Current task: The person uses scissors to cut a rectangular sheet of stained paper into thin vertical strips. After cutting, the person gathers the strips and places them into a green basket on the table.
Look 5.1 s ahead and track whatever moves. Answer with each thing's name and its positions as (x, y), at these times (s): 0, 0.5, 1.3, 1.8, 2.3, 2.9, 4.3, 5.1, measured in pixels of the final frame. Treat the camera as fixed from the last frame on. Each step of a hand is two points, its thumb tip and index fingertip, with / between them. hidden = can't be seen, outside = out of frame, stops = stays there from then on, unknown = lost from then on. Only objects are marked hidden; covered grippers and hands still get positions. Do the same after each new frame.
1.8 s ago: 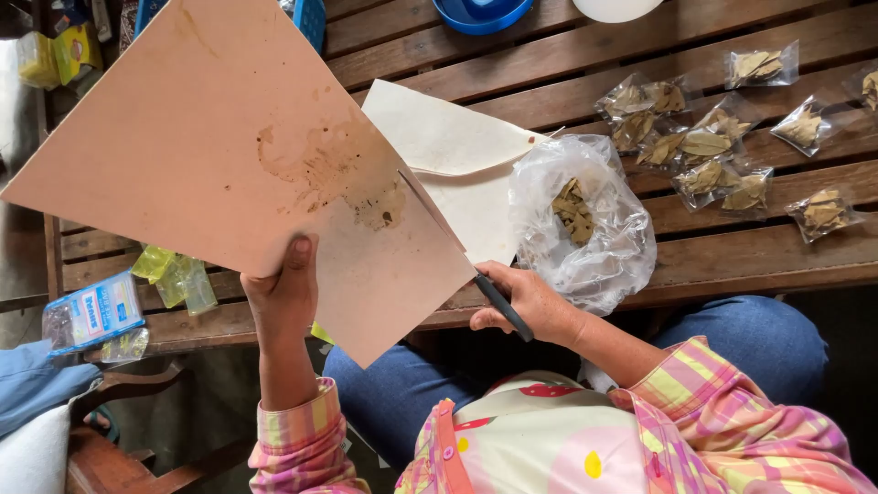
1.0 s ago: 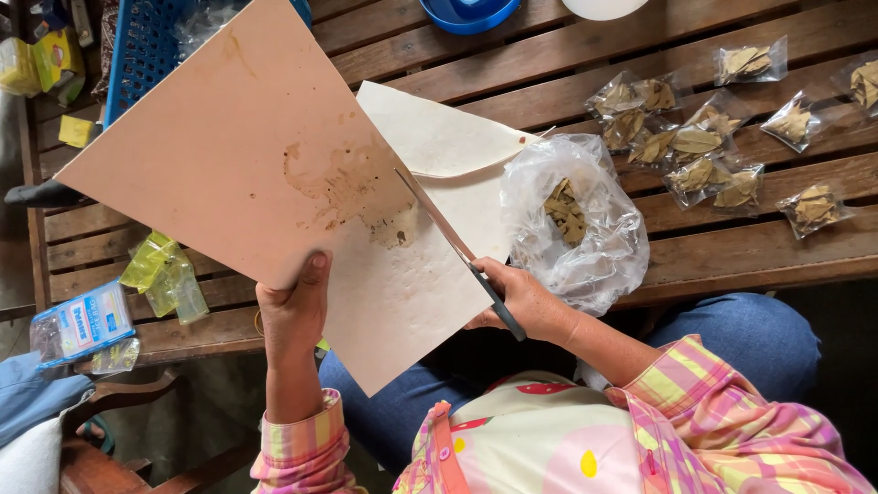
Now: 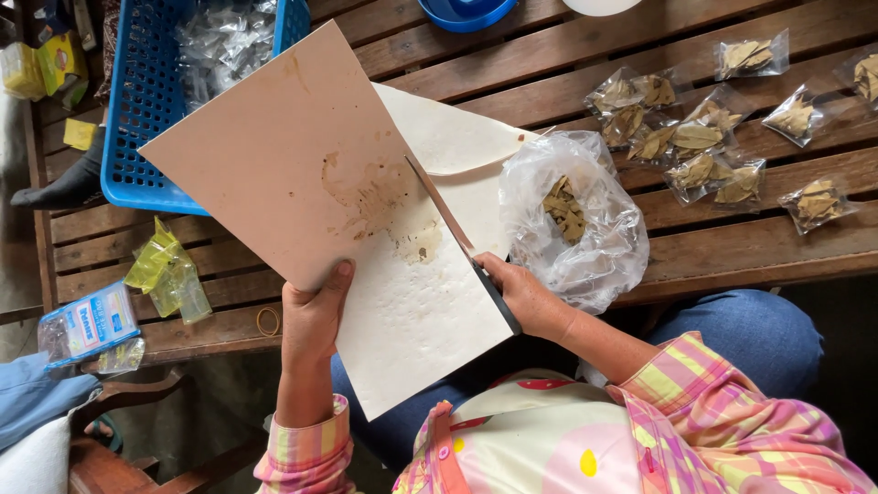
stained paper sheet: (327, 215) (354, 247) (379, 267) (381, 278) (384, 285) (396, 296) (410, 310) (197, 141)
black-handled scissors: (466, 255) (470, 255) (477, 255) (475, 260) (474, 258) (470, 240) (472, 224) (490, 230)
left hand: (349, 250)/(349, 258) (364, 269)/(360, 269) (385, 281)/(377, 281) (384, 293)/(376, 293) (393, 300)/(383, 304) (395, 318)/(402, 297) (409, 333)/(418, 313) (237, 202)/(231, 211)
right hand: (466, 303)/(459, 273) (470, 304)/(466, 270) (468, 304)/(465, 266) (462, 302)/(461, 274) (462, 303)/(463, 277) (465, 300)/(464, 276) (465, 295)/(463, 257) (473, 289)/(482, 248)

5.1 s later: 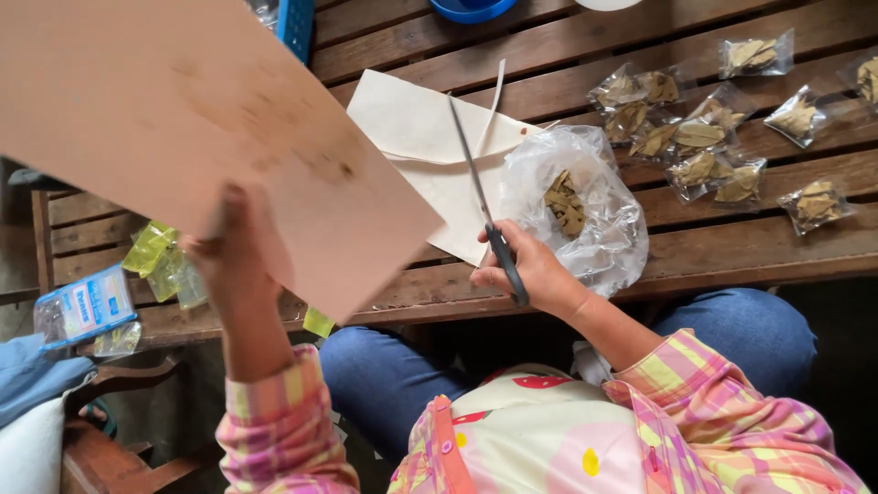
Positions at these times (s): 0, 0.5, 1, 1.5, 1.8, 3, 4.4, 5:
stained paper sheet: (199, 123) (139, 94) (137, 101) (201, 115) (198, 116) (187, 127) (210, 135) (205, 141)
black-handled scissors: (490, 224) (456, 256) (459, 249) (460, 248) (460, 248) (455, 262) stops
left hand: (237, 187)/(231, 196) (141, 145)/(137, 134) (127, 156)/(111, 184) (205, 160)/(206, 149) (200, 161)/(201, 150) (198, 174)/(192, 167) (251, 183)/(247, 184) (259, 202)/(252, 207)
right hand: (470, 282)/(480, 242) (456, 324)/(451, 260) (459, 320)/(451, 261) (460, 320)/(452, 259) (462, 320)/(451, 261) (456, 324)/(452, 281) (458, 330)/(445, 272) (457, 322)/(449, 273)

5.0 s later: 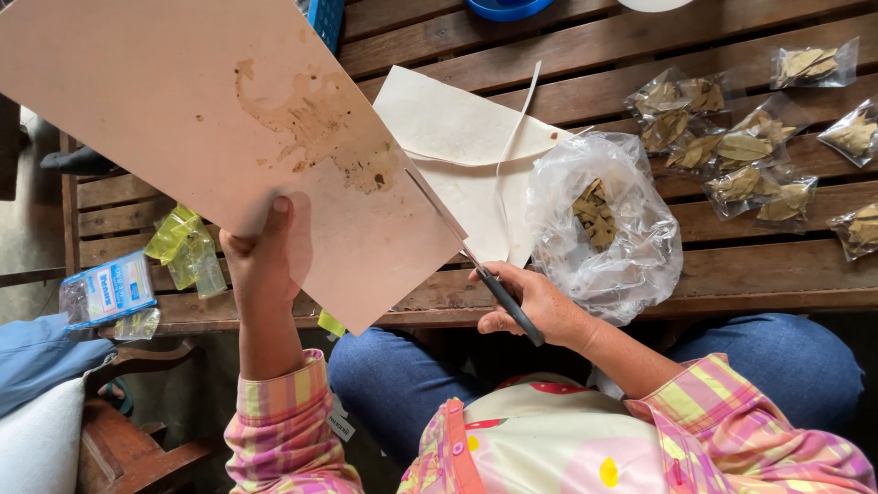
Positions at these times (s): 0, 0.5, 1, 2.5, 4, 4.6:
stained paper sheet: (233, 134) (238, 132) (272, 140) (326, 176) (379, 212) (409, 238)
black-handled scissors: (477, 266) (478, 263) (484, 263) (485, 257) (492, 247) (494, 239)
left hand: (283, 198)/(276, 203) (281, 182)/(278, 182) (319, 196)/(316, 193) (354, 218)/(358, 228) (390, 245)/(395, 261) (410, 247)/(401, 257)
right hand: (476, 329)/(470, 278) (476, 324)/(471, 277) (476, 323)/(474, 269) (479, 318)/(481, 273) (478, 298)/(476, 266) (475, 298)/(478, 266)

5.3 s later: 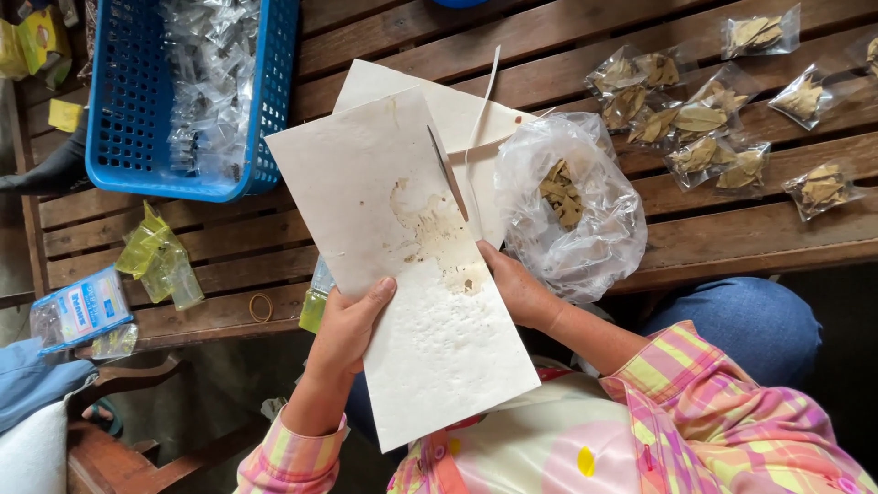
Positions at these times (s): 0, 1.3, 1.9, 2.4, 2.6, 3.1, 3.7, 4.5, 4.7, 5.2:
stained paper sheet: (398, 261) (423, 294) (90, 127) (129, 141) (154, 146) (175, 148) (174, 151) (227, 156) (224, 160) (256, 165)
black-handled scissors: (471, 228) (477, 206) (458, 243) (440, 266) (441, 267) (443, 263) stops
left hand: (398, 265)/(389, 276) (425, 292)/(420, 305) (133, 182)/(127, 182) (163, 188)/(147, 171) (184, 192)/(166, 176) (208, 182)/(198, 179) (219, 179)/(208, 185) (274, 186)/(271, 204) (275, 192)/(273, 211) (287, 199)/(285, 219)
right hand: (453, 294)/(454, 247) (462, 265)/(461, 243) (453, 301)/(452, 268) (453, 343)/(437, 281) (452, 340)/(438, 280) (453, 338)/(441, 275) (455, 329)/(446, 278) stops

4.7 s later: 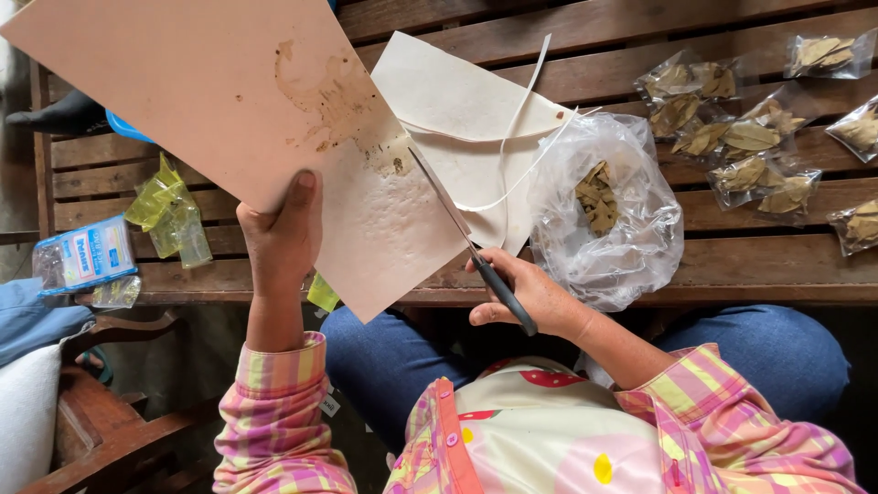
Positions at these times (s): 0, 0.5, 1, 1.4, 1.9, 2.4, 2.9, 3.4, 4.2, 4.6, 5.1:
stained paper sheet: (261, 117) (294, 126) (312, 133) (361, 157) (363, 163) (402, 196) (404, 200) (425, 220) (430, 245) (440, 250) (449, 270)
black-handled scissors: (471, 246) (469, 246) (481, 239) (483, 222) (487, 221) (491, 206) (489, 203) (495, 200) (492, 210) (498, 210) (506, 209)
left hand: (309, 157)/(305, 177) (321, 166)/(317, 187) (348, 167)/(343, 192) (380, 204)/(378, 226) (387, 191)/(385, 209) (410, 207)/(398, 221) (414, 203)/(402, 218) (430, 221)/(415, 235) (440, 238)/(424, 253) (444, 248)/(429, 261) (461, 264)/(448, 277)
right hand: (469, 321)/(466, 270) (467, 316)/(468, 268) (467, 309)/(470, 258) (476, 293)/(476, 247) (474, 288)/(473, 243) (477, 286)/(483, 222) (480, 284)/(490, 223) (481, 283)/(484, 236) (479, 275)/(473, 248) (485, 265)/(479, 239) (506, 226)/(481, 231)

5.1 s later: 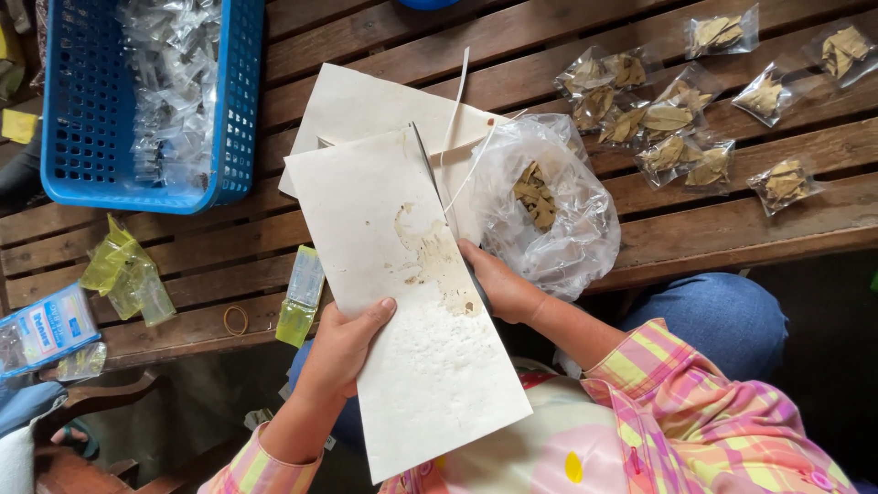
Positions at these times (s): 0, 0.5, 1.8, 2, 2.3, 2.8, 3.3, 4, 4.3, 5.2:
stained paper sheet: (398, 291) (399, 308) (139, 133) (150, 134) (159, 135) (152, 140) (185, 153) (189, 154) (206, 159) (255, 163)
black-handled scissors: (449, 222) (446, 220) (421, 268) (420, 265) (420, 263) (420, 266) (418, 267) (421, 261) (424, 260) (432, 246)
left hand: (409, 284)/(399, 298) (407, 294)/(398, 308) (162, 178)/(132, 160) (171, 179)/(145, 164) (179, 180)/(151, 162) (181, 182)/(161, 167) (218, 187)/(218, 193) (236, 191)/(239, 201) (254, 194)/(257, 207) (289, 199)/(294, 228)
right hand: (450, 239)/(430, 247) (432, 261)/(428, 245) (426, 340)/(421, 285) (426, 337)/(421, 284) (427, 338)/(421, 282) (426, 335)/(425, 288) (430, 342)/(425, 293) (433, 335)/(430, 289) (430, 331)/(428, 288) (428, 324)/(433, 285)

